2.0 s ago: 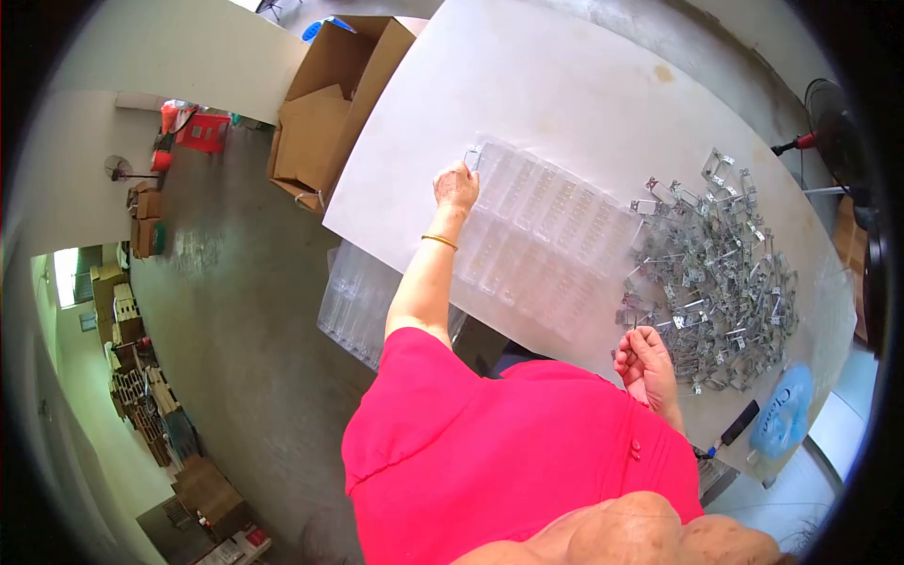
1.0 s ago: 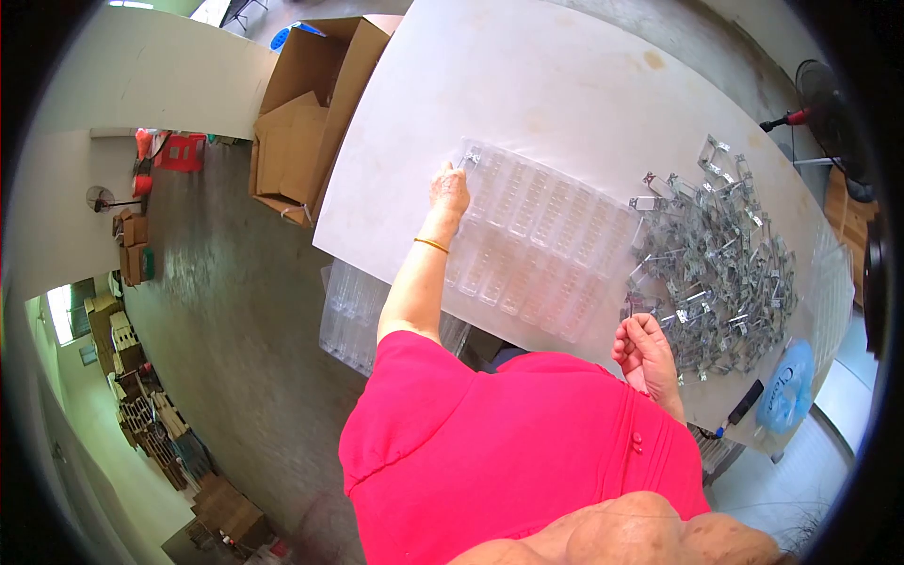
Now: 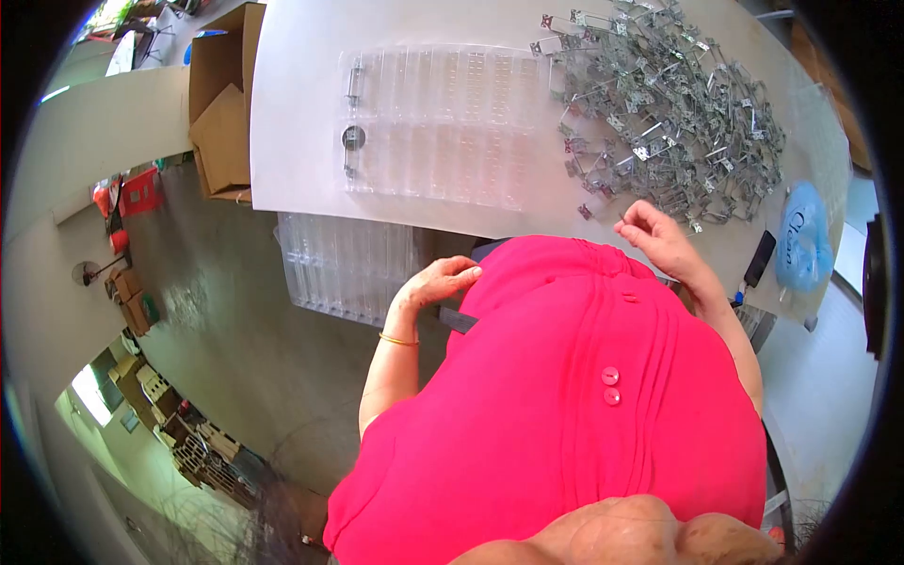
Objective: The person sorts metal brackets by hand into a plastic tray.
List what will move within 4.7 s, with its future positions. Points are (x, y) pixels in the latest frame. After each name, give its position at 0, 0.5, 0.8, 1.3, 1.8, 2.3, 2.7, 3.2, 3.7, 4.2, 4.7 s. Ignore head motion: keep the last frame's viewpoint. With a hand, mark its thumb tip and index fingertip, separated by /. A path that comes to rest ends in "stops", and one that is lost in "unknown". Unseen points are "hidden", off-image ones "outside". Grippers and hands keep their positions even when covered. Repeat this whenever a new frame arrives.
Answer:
metal bracket: (593, 210) (593, 210) (593, 210) (593, 210) (593, 210) (593, 210) (603, 217) (615, 227) (672, 260) (708, 283) (712, 274)
small thin metal pin: (620, 222) (631, 271) (641, 275) (657, 273) (652, 254) (650, 244) (660, 252) (705, 255) (708, 234) (746, 252) (725, 273)
left hand: (481, 271)/(478, 271) (528, 303)/(526, 309) (540, 319)/(539, 320) (568, 389)/(569, 377) (584, 315)/(583, 318) (571, 279)/(563, 275) (599, 227)/(588, 205) (624, 232)/(610, 215) (669, 266)/(670, 240) (718, 281)/(719, 257) (707, 278)/(717, 273)
right hand: (626, 227)/(630, 227) (639, 280)/(638, 276) (650, 284)/(650, 279) (665, 283)/(663, 274) (658, 263)/(660, 254) (657, 250)/(660, 245) (668, 264)/(670, 262) (707, 260)/(707, 261) (712, 239)/(711, 239) (747, 263)/(743, 261) (730, 290)/(727, 285)

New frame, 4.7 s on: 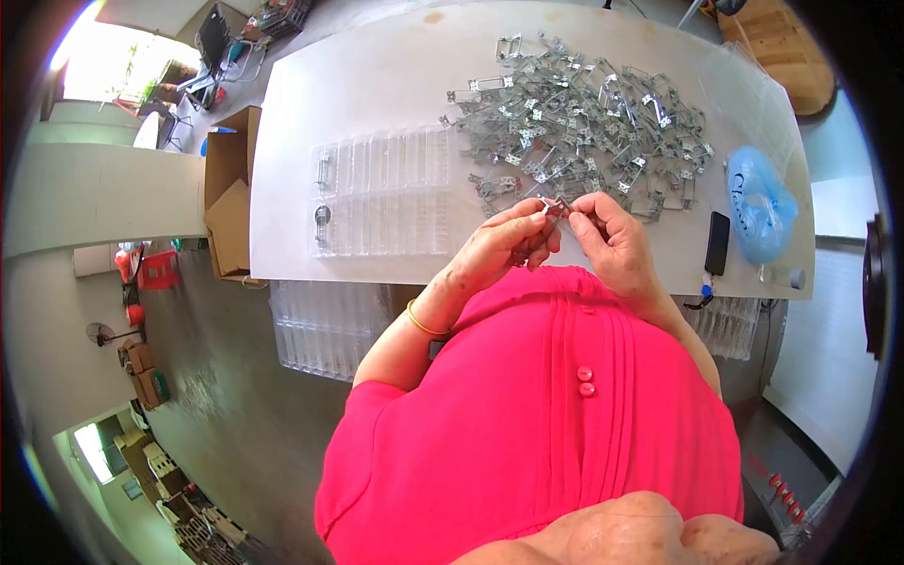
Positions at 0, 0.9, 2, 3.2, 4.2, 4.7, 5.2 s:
metal bracket: (548, 210) (575, 225) (589, 205) (535, 227) (585, 214) (518, 171) (525, 199)
small thin metal pin: (565, 206) (575, 205) (608, 206) (586, 200) (597, 198) (580, 159) (573, 174)
left hand: (540, 214)/(565, 214) (571, 240)/(578, 238) (574, 206)/(601, 213) (523, 220)/(550, 241) (571, 214)/(589, 231) (495, 179)/(520, 159) (504, 172)/(536, 168)
right hand: (579, 219)/(577, 217) (585, 206)/(586, 212) (619, 213)/(619, 221) (603, 184)/(598, 194) (611, 205)/(616, 199) (586, 169)/(588, 169) (574, 185)/(573, 187)

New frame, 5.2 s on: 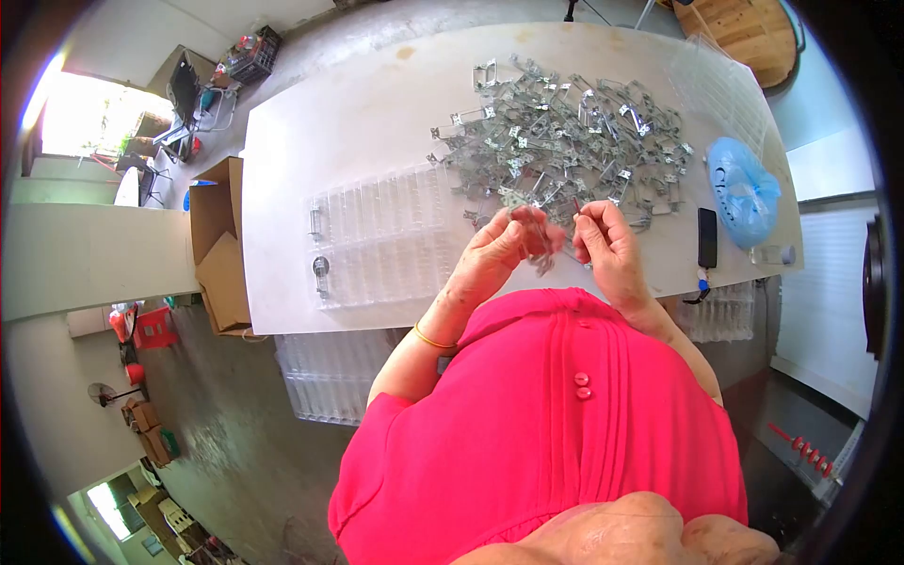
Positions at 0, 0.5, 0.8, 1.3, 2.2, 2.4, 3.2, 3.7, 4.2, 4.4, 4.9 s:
metal bracket: (538, 243) (587, 234) (609, 239) (591, 254) (526, 263) (539, 244) (608, 253) (561, 258) (511, 269) (510, 268) (581, 280)
small thin metal pin: (578, 210) (603, 227) (621, 232) (595, 249) (580, 237) (568, 245) (625, 248) (579, 254) (527, 265) (524, 265) (586, 246)
left hand: (516, 219)/(543, 210) (580, 231)/(597, 240) (605, 237)/(613, 244) (593, 265)/(587, 254) (519, 254)/(546, 276) (522, 237)/(560, 258) (603, 254)/(616, 262) (553, 262)/(570, 269) (501, 270)/(517, 276) (497, 271)/(515, 277) (573, 286)/(570, 290)
right hand: (580, 222)/(579, 223) (615, 233)/(613, 234) (632, 238)/(634, 239) (606, 243)/(598, 241) (582, 217)/(578, 224) (580, 242)/(577, 248) (636, 250)/(633, 257) (590, 259)/(587, 266) (539, 267)/(538, 272) (537, 265)/(535, 263) (591, 249)/(588, 268)

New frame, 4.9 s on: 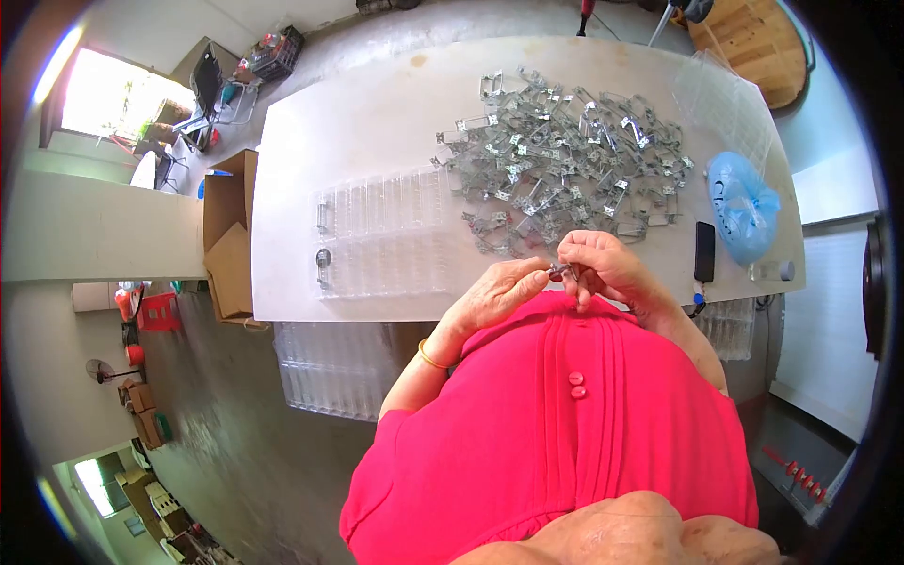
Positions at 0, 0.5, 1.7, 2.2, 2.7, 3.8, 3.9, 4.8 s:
metal bracket: (558, 271) (588, 257) (523, 232) (540, 224) (518, 259) (326, 273) stops
small thin metal pin: (564, 238) (620, 225) (525, 223) (540, 222) (556, 222) (470, 254) (467, 254) (454, 265)
left hand: (547, 275)/(548, 282) (577, 239)/(601, 262) (527, 251)/(519, 224) (520, 244)/(519, 234) (508, 261)/(507, 256) (334, 275)/(334, 273) stops
right hand: (568, 242)/(566, 260) (635, 211)/(634, 213) (536, 226)/(534, 226) unknown

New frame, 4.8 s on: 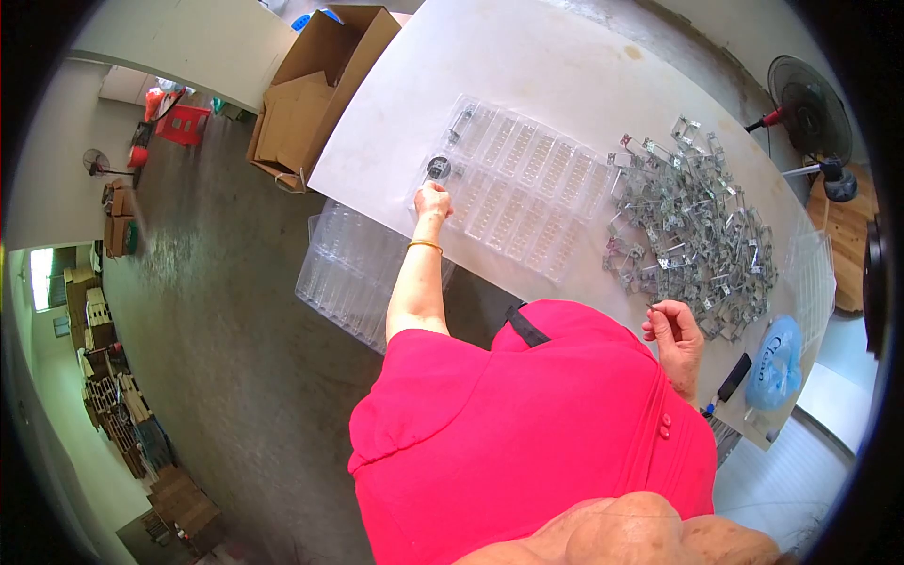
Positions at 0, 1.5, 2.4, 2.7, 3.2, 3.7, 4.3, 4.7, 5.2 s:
metal bracket: hidden (625, 251) (649, 327) (640, 313) (647, 315) (675, 353) (696, 381) (685, 371) (661, 356)
small thin metal pin: (651, 305) (725, 352) (667, 312) (659, 304) (671, 300) (696, 338) (713, 365) (702, 354) (682, 337)
left hand: (444, 197)/(445, 193) (626, 262)/(616, 257) (651, 335)/(646, 329) (642, 316)/(636, 312) (593, 438)/(629, 436) outside outside outside outside
right hand: (658, 314)/(656, 310) (728, 360)/(728, 355) (675, 327)/(677, 321) (669, 309)/(670, 304) (678, 307)/(680, 303) (702, 341)/(703, 337) (718, 369)/(719, 367) (708, 360)/(708, 356) (689, 345)/(690, 342)

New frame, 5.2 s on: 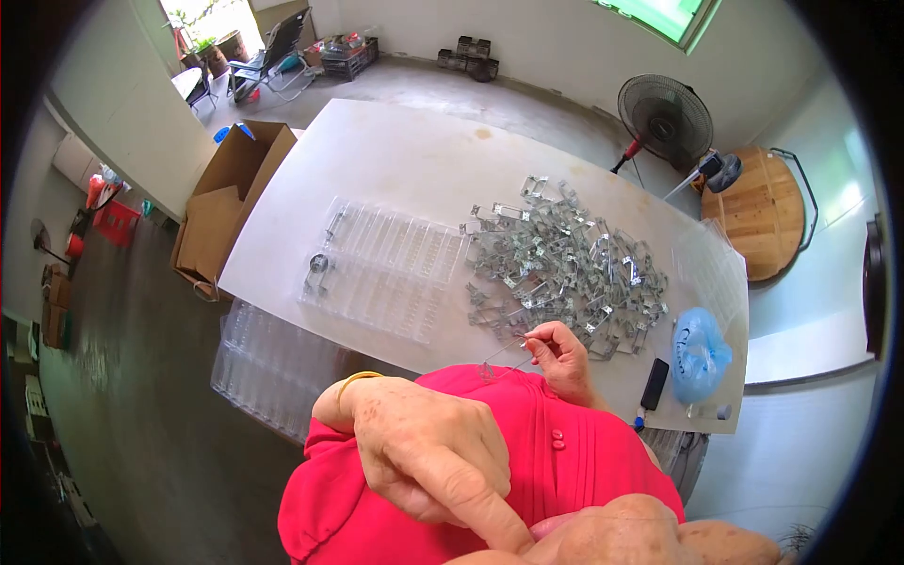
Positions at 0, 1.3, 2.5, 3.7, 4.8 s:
metal bracket: (507, 360) (549, 370) (504, 356) (560, 352) (545, 327)
small thin metal pin: (523, 338) (564, 348) (520, 338) (585, 321) (552, 323)
left hand: (464, 526)/(521, 546) (609, 517)/(637, 542) (529, 492)/(544, 542) (559, 323)/(571, 337) (533, 336)/(538, 334)
right hand: (532, 342)/(533, 339) (570, 354)/(571, 349) (528, 344)/(529, 340) (593, 327)/(591, 323) (562, 323)/(562, 317)

